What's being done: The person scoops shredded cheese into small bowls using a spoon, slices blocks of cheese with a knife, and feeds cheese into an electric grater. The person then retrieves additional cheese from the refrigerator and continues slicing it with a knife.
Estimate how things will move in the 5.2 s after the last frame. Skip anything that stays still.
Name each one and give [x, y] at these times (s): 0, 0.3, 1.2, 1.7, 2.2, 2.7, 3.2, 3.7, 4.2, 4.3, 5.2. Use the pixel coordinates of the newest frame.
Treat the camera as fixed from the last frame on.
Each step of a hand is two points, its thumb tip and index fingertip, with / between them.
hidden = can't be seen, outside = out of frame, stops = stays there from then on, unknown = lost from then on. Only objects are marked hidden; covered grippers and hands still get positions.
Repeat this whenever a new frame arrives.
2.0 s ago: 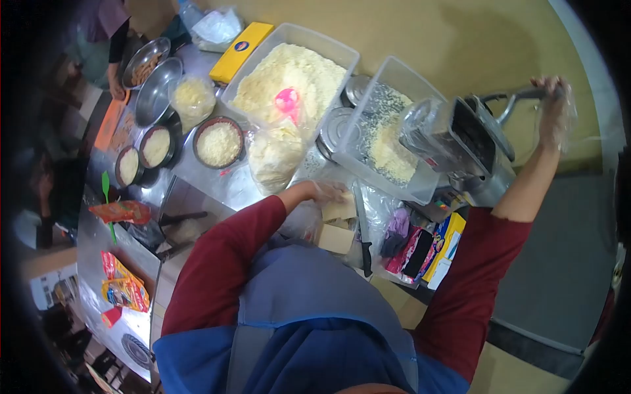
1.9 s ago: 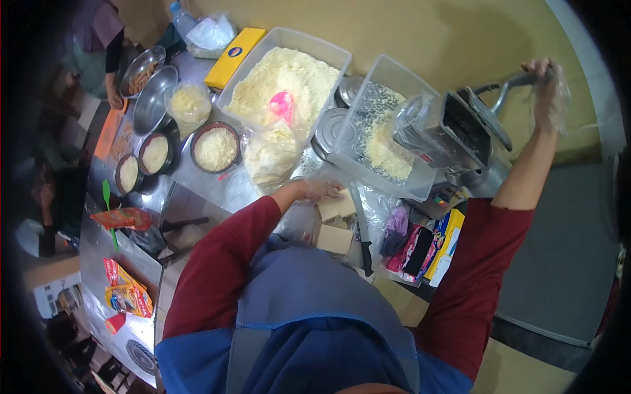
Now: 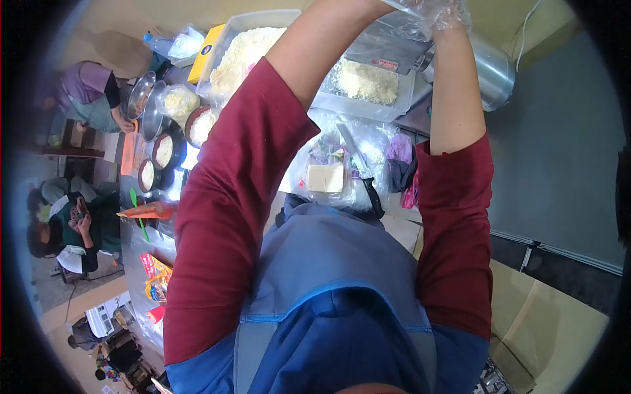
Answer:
small cheese crumb: hidden hidden hidden hidden hidden hidden hidden [320, 139] [312, 128] [311, 128] hidden

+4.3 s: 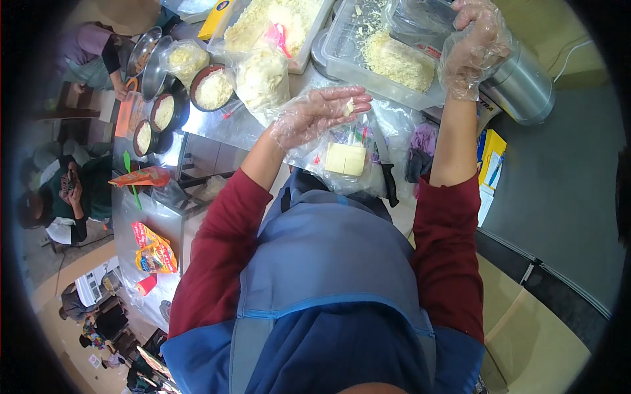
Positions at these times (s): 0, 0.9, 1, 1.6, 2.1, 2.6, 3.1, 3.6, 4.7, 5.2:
pale cheese block: [346, 153] [346, 153] [346, 153] [346, 153] [349, 154] [340, 140] outside [474, 15] hidden hidden
left hand: [345, 106]/[360, 93] [251, 30]/[253, 13] [255, 28]/[250, 2] [361, 175]/[365, 140] [362, 152]/[365, 133] [349, 144]/[355, 129] [418, 14]/outside [461, 18]/[466, 3] outside [535, 23]/[518, 13]
right hand: [513, 26]/[483, 26] [486, 13]/[462, 22] [484, 12]/[464, 20] unknown

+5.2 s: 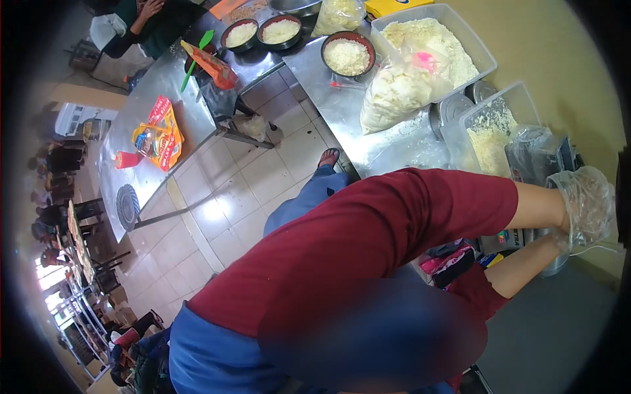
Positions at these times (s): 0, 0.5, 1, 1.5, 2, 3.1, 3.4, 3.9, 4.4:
metal grater press lever: [574, 161] [574, 158] [577, 158] [578, 162] [575, 178] [588, 172] [595, 171] [601, 164] hidden
left hand: [594, 231]/[591, 221] [588, 229]/[590, 215] [580, 231]/[581, 218] [575, 236]/[578, 218] [483, 200]/[506, 178] [402, 217]/[412, 207] [397, 213]/[405, 198] [385, 212]/[399, 201] [377, 212]/[397, 203]
right hand: [601, 194]/[589, 190] [585, 206]/[572, 200] [576, 210]/[563, 204] [571, 208]/[556, 202] [588, 198]/[574, 195] unknown

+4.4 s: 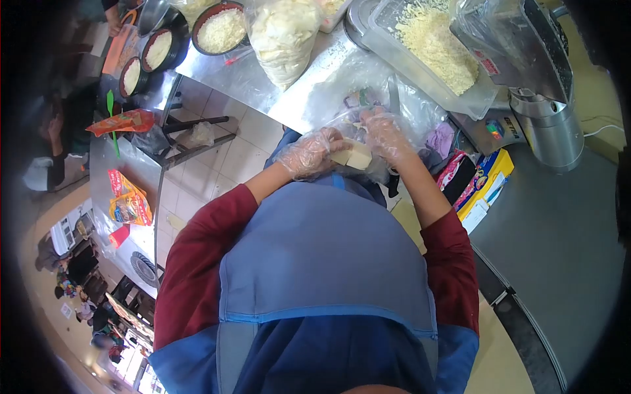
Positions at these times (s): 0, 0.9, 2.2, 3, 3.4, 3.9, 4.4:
pale cheese block: [352, 156] [351, 155] [362, 148] [392, 45] [478, 45] [557, 65] [553, 60]
clear cheese wrapper with purple print: [363, 108] [359, 110] [359, 109] [371, 118] stops
left hand: [332, 166]/[349, 146] [333, 163]/[350, 144] [358, 160]/[355, 141] [384, 68]/[383, 36] unknown
right hand: [367, 133]/[363, 118] [361, 124]/[361, 119] [362, 120]/[366, 118] [472, 101]/[471, 99] [568, 46]/[560, 40] [587, 148]/[584, 141] [354, 165]/[355, 159]

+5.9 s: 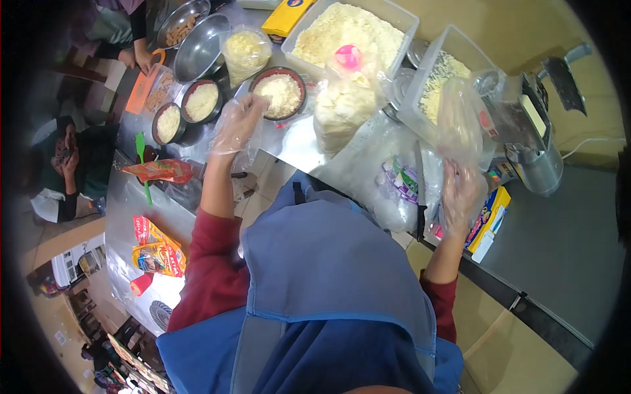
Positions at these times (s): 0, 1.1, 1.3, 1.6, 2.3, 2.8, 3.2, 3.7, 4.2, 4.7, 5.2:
metal grater press lever: [568, 75] [568, 75] [568, 75] [568, 75] [568, 75] [563, 74] [555, 102] [559, 117] [554, 127] [553, 122] [551, 117]
dark bowl of shredded cheese with red rim: [277, 95] [210, 115] [207, 122] [241, 129] [250, 98] stops
clear plastic bag with red marks: [460, 120] [274, 85] [268, 96] [291, 98] [289, 121] stops
left hand: [266, 103]/[262, 106] [199, 138]/[200, 128] [197, 144]/[198, 136] [227, 145]/[220, 139] [239, 115]/[241, 115] [255, 149]/[254, 154] [286, 131]/[267, 129] [285, 150]/[247, 139] [571, 149]/[576, 96] [584, 168]/[578, 155] [572, 172]/[571, 165]
right hand: [448, 164]/[452, 160] [269, 116]/[270, 113] [268, 122]/[269, 118] [285, 118]/[287, 114] [339, 118]/[361, 69] [572, 56]/[572, 43] [594, 104]/[588, 95] [599, 124]/[587, 119] [588, 136]/[575, 130] [569, 132]/[565, 121] [564, 137]/[557, 127]

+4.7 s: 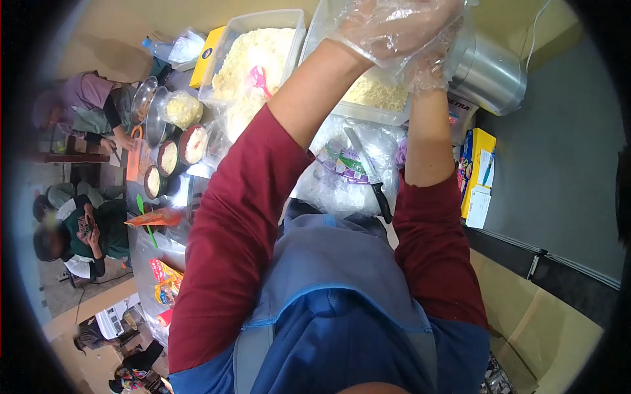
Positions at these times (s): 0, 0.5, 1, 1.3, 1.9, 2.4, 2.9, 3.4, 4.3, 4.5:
left hand: outside [450, 19]/[446, 14] [439, 40]/[435, 23] [437, 43]/[433, 36] [318, 186]/[322, 147] [257, 179]/[262, 163] [241, 169]/[245, 156] [236, 169]/[241, 157] [351, 224]/[367, 214] [427, 281]/[446, 277]
right hand: outside outside [408, 9]/[402, 12] [408, 22]/[399, 26] outside/[392, 19] [404, 8]/[391, 32] unknown

